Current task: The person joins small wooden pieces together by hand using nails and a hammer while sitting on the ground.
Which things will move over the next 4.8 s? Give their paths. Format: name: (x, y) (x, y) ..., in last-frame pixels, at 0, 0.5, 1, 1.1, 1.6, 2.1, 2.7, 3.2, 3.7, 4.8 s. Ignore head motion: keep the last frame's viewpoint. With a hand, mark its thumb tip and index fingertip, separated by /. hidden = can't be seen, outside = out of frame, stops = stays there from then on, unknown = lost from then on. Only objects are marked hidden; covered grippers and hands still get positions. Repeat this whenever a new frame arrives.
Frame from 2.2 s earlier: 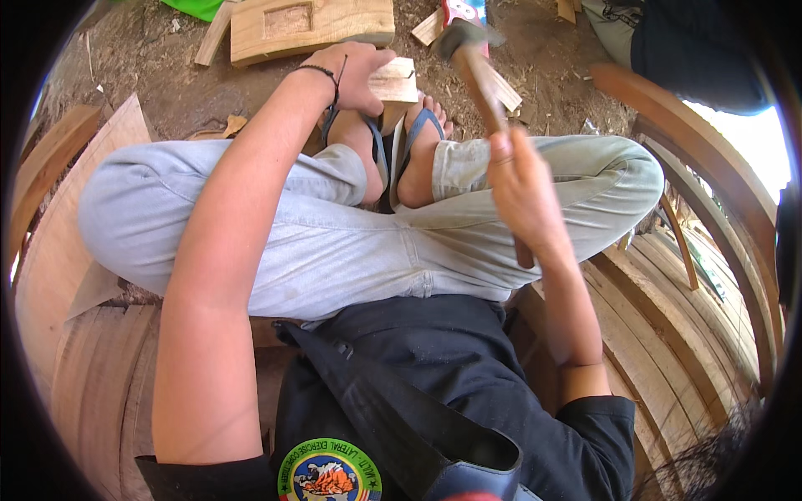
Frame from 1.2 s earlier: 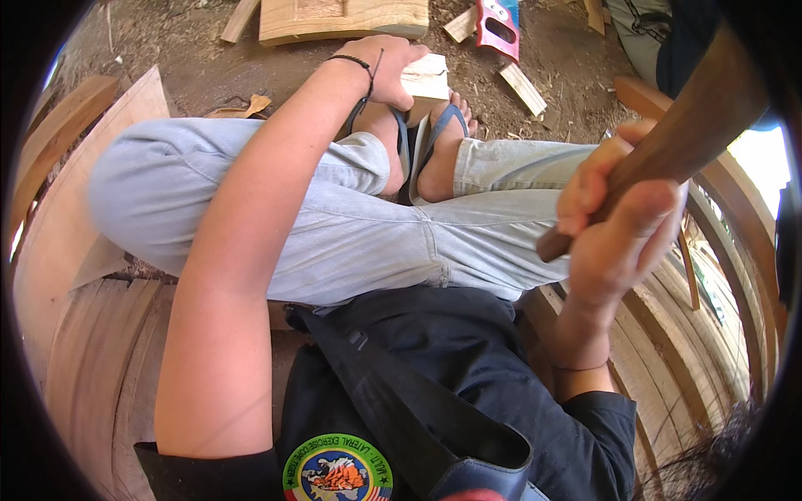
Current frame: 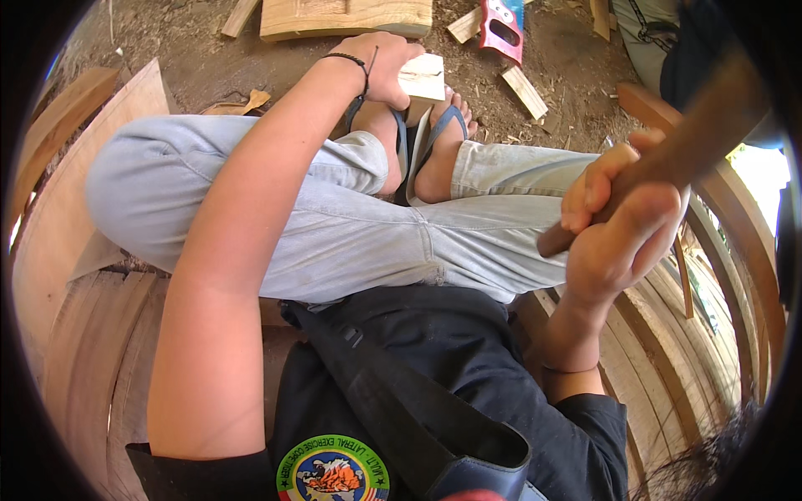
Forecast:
claw hammer with wooden handle: (683, 150) (512, 117) (537, 119) (525, 111) (494, 111) (500, 95) (500, 95) (479, 69) outside outside
small wooden block with nail: (415, 76) (417, 78) (404, 72) (397, 69) (355, 61) (356, 29) outside outside outside outside
left hand: (397, 99)/(409, 62) (398, 100)/(413, 58) (397, 101)/(405, 50) (394, 95)/(399, 47) (364, 65)/(370, 49) (364, 26)/(382, 19) outside (412, 23)/outside (419, 24)/outside (412, 22)/outside
right hand: (603, 154)/(574, 144) (499, 151)/(503, 151) (532, 158)/(503, 148) (520, 137)/(490, 142) (481, 122)/(479, 116) (383, 91)/(388, 59) (409, 97)/(424, 76) (462, 74)/(480, 72) outside/(479, 13) outside

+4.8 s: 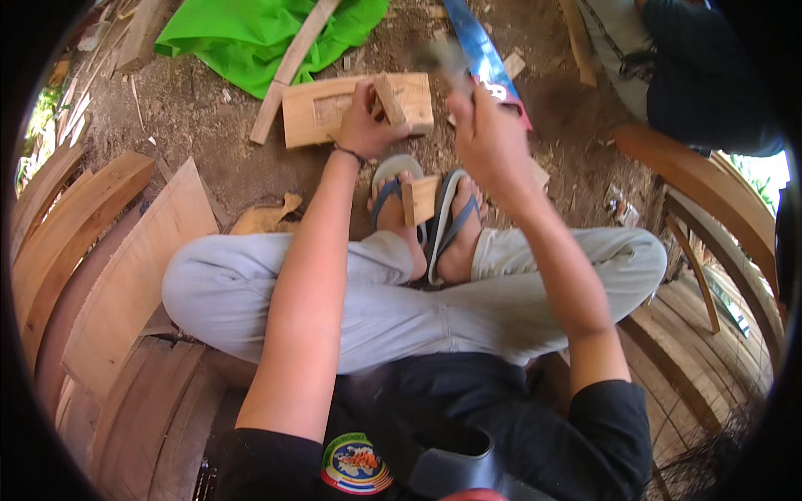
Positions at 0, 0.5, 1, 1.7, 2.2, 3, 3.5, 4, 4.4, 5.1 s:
claw hammer with wooden handle: (469, 98) (497, 80) (537, 178) (532, 172) stops
small wooden block with nail: (387, 101) (389, 101) (389, 81) (401, 133) (395, 173) (399, 161) (400, 165) (402, 166) (410, 167) (416, 158)
small plain wooden block: (420, 199) (420, 199) (420, 199) (439, 162) (424, 177) (429, 172) (430, 177) hidden hidden (437, 171)
left hand: (415, 126)/(385, 80) (413, 124)/(382, 80) (378, 97)/(388, 35) (413, 188)/(401, 98) (393, 205)/(394, 150) (390, 190)/(397, 129) (386, 187)/(400, 146) (386, 187)/(400, 145) (394, 186)/(408, 152) (410, 187)/(416, 145)
right hand: (453, 98)/(474, 103) (455, 91)/(473, 96) (488, 146)/(501, 129) (420, 196)/(445, 132) (413, 209)/(429, 157) (416, 201)/(433, 158) (416, 200)/(433, 159) (416, 198)/(432, 156) (417, 197)/(434, 153) (421, 194)/(439, 147)

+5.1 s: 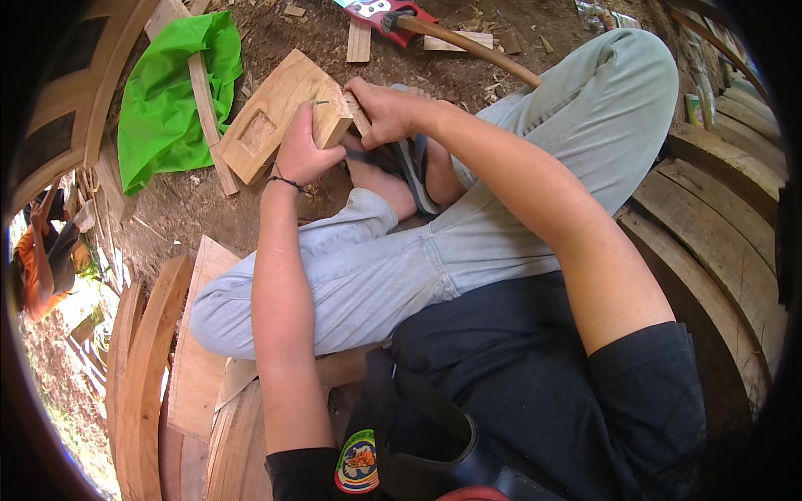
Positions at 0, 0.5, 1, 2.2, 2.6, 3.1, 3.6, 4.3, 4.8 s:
claw hammer with wooden handle: (461, 44) (461, 44) (461, 44) (461, 44) (444, 44) (446, 49) (446, 47) (428, 35) (445, 116)
small wooden block with nail: (330, 119) (317, 114) (321, 113) (320, 112) (337, 108) (346, 108) (351, 109) (354, 107) (356, 105)
small plain wooden block: (357, 114) (357, 111) (350, 105) (367, 99) (374, 101) (374, 101) (374, 101) hidden hidden
left hand: (342, 145)/(323, 108) (328, 146)/(316, 102) (325, 151)/(313, 103) (327, 145)/(307, 104) (340, 142)/(321, 88) (357, 142)/(336, 88) (354, 140)/(337, 90) (353, 136)/(337, 88) (352, 130)/(340, 93)
right hand: (361, 143)/(348, 92) (365, 140)/(354, 90) (359, 134)/(348, 84) (379, 133)/(362, 78) (435, 43)/(470, 29) (440, 62)/(457, 40) (438, 62)/(457, 39) (418, 41)/(420, 35) (457, 140)/(458, 114)

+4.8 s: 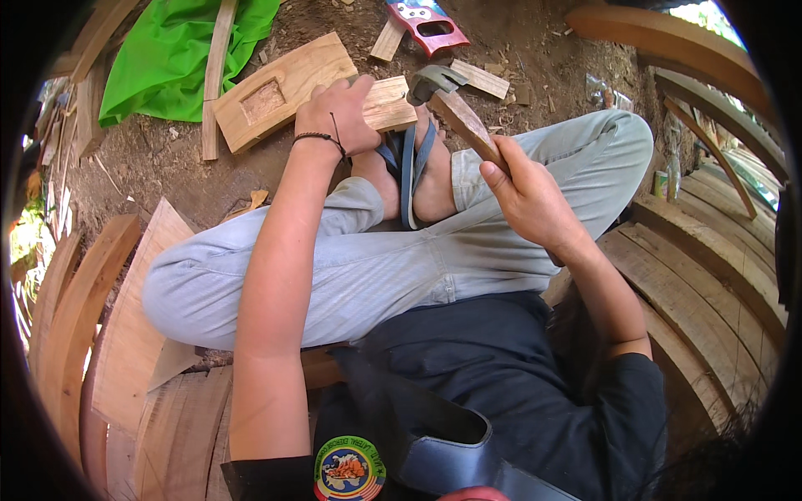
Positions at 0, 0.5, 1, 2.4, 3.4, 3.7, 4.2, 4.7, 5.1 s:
claw hammer with wooden handle: (482, 140) (467, 140) (469, 134) (542, 95) (439, 92) (630, 109) (487, 140) (445, 147) (461, 131)
small wooden block with nail: (380, 106) (384, 107) (382, 109) (384, 104) (374, 108) (379, 107) (350, 109) (353, 109) (364, 111)
left hand: (368, 129)/(368, 89) (366, 127)/(371, 88) (362, 127)/(370, 85) (366, 127)/(365, 91) (362, 124)/(363, 89) (360, 127)/(360, 90) (340, 133)/(341, 92) (344, 131)/(344, 100) (347, 130)/(348, 96)
right hand: (487, 164)/(489, 142) (472, 155)/(474, 139) (474, 153)/(477, 136) (512, 128)/(507, 112) (456, 125)/(480, 121) (633, 110)/(587, 76) (508, 142)/(480, 151) (458, 162)/(454, 153) (474, 154)/(481, 144)

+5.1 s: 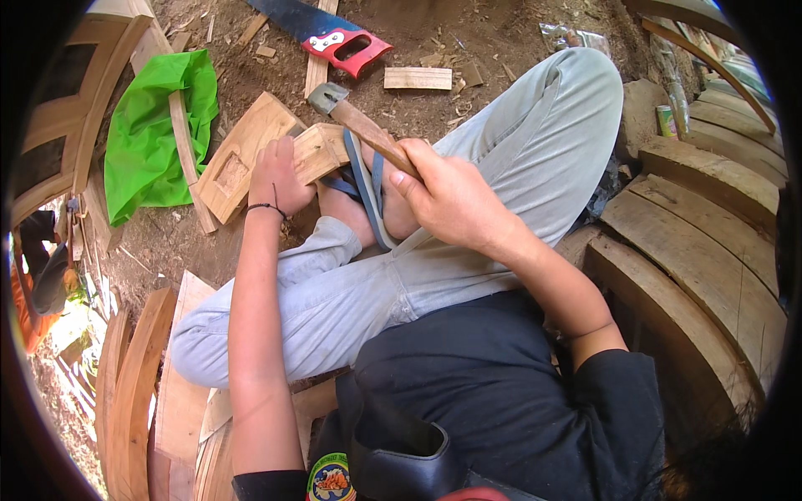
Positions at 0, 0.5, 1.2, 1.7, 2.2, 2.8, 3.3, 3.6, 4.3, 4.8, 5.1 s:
claw hammer with wooden handle: (388, 150) (388, 132) (371, 132) (398, 159) (397, 145) (403, 166) stops
left hand: (305, 176)/(293, 147) (304, 184)/(290, 145) (306, 181)/(299, 143) (306, 174)/(292, 144) (310, 175)/(303, 138) (313, 174)/(308, 133) (317, 176)/(308, 131) (319, 170)/(309, 126) (314, 173)/(311, 128) (315, 179)/(310, 132) (320, 177)/(306, 140)
right hand: (394, 176)/(404, 160) (405, 179)/(404, 157) (385, 154)/(394, 162) (376, 150)/(403, 152) (383, 161)/(390, 125) (338, 168)/(330, 124) stops

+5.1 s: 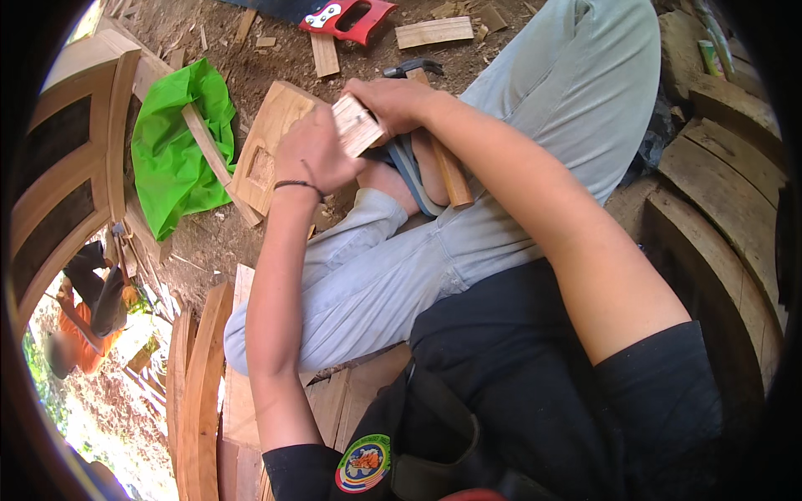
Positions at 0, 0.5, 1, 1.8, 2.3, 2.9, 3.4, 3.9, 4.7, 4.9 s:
small wooden block with nail: (351, 127) (355, 118) (341, 122) (348, 118) (357, 121) (342, 123) (340, 130) (361, 155) (262, 179) (288, 176)
left hand: (351, 155)/(328, 121) (350, 152)/(331, 113) (344, 155)/(326, 118) (357, 140)/(336, 98) (366, 141)/(334, 112) (377, 134)/(323, 124) (364, 149)/(328, 120) (352, 115)/(362, 121) (244, 156)/(238, 125) (258, 163)/(299, 119)

